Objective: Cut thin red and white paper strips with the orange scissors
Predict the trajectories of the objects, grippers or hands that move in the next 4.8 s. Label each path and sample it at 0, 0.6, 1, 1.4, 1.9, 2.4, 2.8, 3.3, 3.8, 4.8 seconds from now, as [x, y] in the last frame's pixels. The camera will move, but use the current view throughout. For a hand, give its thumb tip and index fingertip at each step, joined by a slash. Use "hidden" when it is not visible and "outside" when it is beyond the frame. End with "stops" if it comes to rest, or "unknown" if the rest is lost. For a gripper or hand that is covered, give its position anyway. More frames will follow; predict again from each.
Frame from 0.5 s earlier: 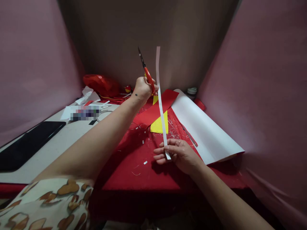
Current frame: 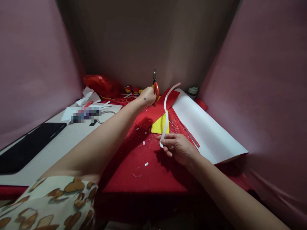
orange-handled scissors: [155, 84] [134, 143] [137, 142] [138, 140] [140, 141] stops
thin red and white paper strip: [166, 111] [158, 114] [162, 113] [162, 114] stops
left hand: [157, 99]/[158, 96] [133, 161]/[130, 160] [132, 160]/[129, 157] [134, 158]/[131, 156] [137, 160]/[132, 157] [137, 160]/[133, 157] [133, 160]/[132, 157] [133, 159]/[132, 157] [131, 161]/[130, 161] [131, 160]/[131, 158]
right hand: [160, 141]/[158, 139] [150, 130]/[151, 125] [153, 129]/[154, 122] [154, 128]/[157, 121] [155, 128]/[158, 122] [156, 129]/[158, 122] [155, 129]/[158, 122] [154, 129]/[158, 123] [157, 126]/[159, 123] [155, 130]/[157, 121]

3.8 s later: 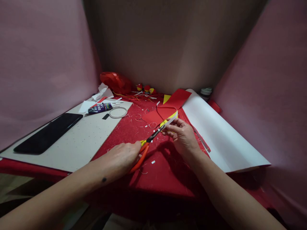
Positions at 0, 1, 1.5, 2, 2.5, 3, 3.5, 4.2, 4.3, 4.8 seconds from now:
left hand: [138, 156]/[137, 156] [139, 156]/[139, 154] [142, 155]/[141, 152] [145, 153]/[143, 153] [142, 158]/[140, 155] [141, 157]/[141, 153] [141, 152]/[141, 151] [142, 157]/[141, 153] [141, 156]/[141, 152] [143, 154]/[141, 153]

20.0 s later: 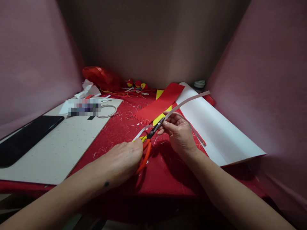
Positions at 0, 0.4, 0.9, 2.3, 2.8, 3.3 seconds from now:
right hand: [164, 123]/[165, 115] [163, 124]/[164, 115] [167, 119]/[168, 113] [165, 122]/[167, 114] [169, 117]/[171, 111] [168, 118]/[170, 110]

